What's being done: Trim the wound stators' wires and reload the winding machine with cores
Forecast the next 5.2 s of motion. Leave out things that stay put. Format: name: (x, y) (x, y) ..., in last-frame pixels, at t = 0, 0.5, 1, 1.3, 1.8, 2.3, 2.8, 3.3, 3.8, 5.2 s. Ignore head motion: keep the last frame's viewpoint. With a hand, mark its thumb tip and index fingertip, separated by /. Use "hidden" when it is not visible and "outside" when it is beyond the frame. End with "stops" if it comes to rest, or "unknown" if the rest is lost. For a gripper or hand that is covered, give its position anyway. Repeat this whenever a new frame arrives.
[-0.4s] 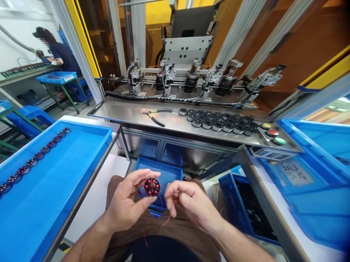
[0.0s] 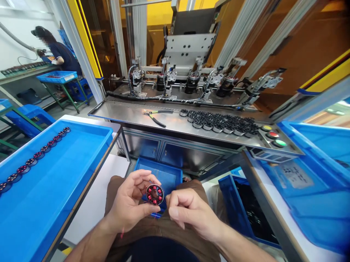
stator wound with red wire: (155, 194) (163, 196) (160, 191) (155, 190) (156, 201) (156, 201) (155, 199) (160, 201) (156, 202) (164, 207)
left hand: (161, 212)/(151, 175) (159, 209)/(158, 182) (162, 217)/(163, 181) (166, 202)/(158, 179) (159, 205)/(161, 191) (159, 205)/(161, 191) (159, 207)/(158, 187) (161, 206)/(168, 190) (158, 211)/(165, 192) (172, 213)/(169, 194)
right hand: (169, 211)/(177, 222) (166, 198)/(175, 203) (174, 194)/(179, 202) (172, 197)/(175, 206) (166, 199)/(167, 203) (166, 202)/(168, 190) (171, 204)/(170, 207) (174, 198)/(174, 207) (172, 202)/(170, 206) (183, 214)/(178, 213)

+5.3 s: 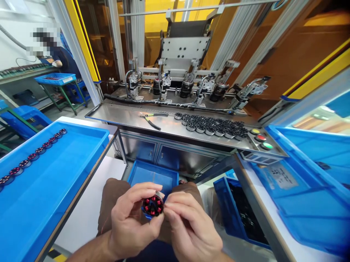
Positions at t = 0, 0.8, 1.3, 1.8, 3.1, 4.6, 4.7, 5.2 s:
stator wound with red wire: (154, 206) (153, 193) (154, 203) (155, 199) (157, 205) (156, 191) (153, 191) (150, 190)
left hand: (162, 212)/(158, 194) (140, 203)/(156, 186) (145, 206)/(158, 200) (159, 214)/(151, 191) (157, 206)/(163, 199) (154, 207)/(156, 186) (146, 209)/(141, 184) (152, 205)/(153, 185)
right hand: (169, 207)/(164, 210) (168, 195)/(164, 204) (168, 204)/(163, 208) (164, 190)/(164, 205) (171, 214)/(165, 211) (171, 191)/(164, 196) (170, 188)/(165, 195) (170, 188)/(167, 197)

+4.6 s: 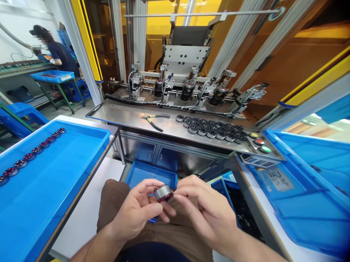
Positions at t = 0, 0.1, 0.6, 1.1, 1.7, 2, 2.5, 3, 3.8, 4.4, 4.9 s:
stator wound with red wire: (164, 194) (161, 194) (158, 193) (162, 203) (169, 196) (165, 190) (162, 187) (167, 196) (169, 197) (166, 205) (144, 189)
left hand: (162, 210)/(163, 189) (155, 212)/(149, 187) (161, 208)/(161, 187) (157, 186)/(178, 211) (164, 205)/(163, 184) (165, 202)/(160, 188) (163, 203)/(154, 192) (164, 210)/(159, 180) (169, 210)/(169, 190) (159, 208)/(174, 198) (142, 197)/(143, 183)
right hand: (179, 194)/(173, 199) (178, 191)/(175, 198) (179, 191)/(176, 201) (180, 197)/(180, 207) (183, 189)/(181, 197) (184, 190)/(181, 199) (180, 196)/(164, 205) (165, 206)/(168, 188) (180, 198)/(181, 209) (181, 203)/(179, 211) (158, 132)/(158, 120)

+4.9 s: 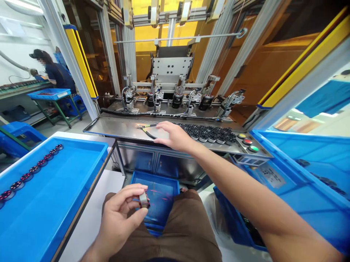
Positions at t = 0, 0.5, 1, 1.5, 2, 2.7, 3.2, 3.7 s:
stator wound with red wire: (144, 200) (129, 198) (128, 196) (147, 193) (150, 198) (151, 202) (151, 202) (152, 204)
green and black wire cutters: (147, 130) (147, 132) (165, 129) (170, 223) (170, 224) (171, 225) (170, 223) (170, 222)
left hand: (143, 208)/(143, 194) (128, 196)/(127, 193) (127, 199)/(128, 188) (151, 200)/(147, 184) (155, 203)/(151, 188) (148, 203)/(149, 197) (150, 205)/(152, 198) (150, 210)/(153, 201)
right hand: (154, 142)/(153, 131) (149, 137)/(149, 130) (165, 121)/(158, 128) (169, 244)/(162, 209) (171, 239)/(162, 209) (175, 238)/(162, 207) (176, 233)/(161, 208) (177, 236)/(161, 204)

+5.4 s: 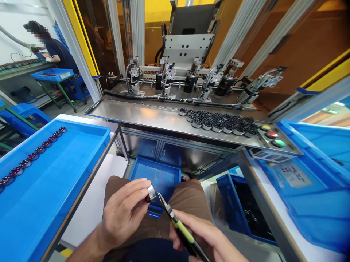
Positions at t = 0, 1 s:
right hand: (192, 257)/(170, 210) (179, 252)/(157, 215)

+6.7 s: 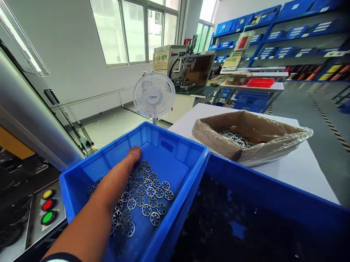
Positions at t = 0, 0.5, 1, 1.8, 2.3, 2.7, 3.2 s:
bare steel stator core: hidden (142, 146) outside hidden hidden hidden hidden
left hand: (142, 157)/(140, 153) (147, 150)/(147, 144) unknown

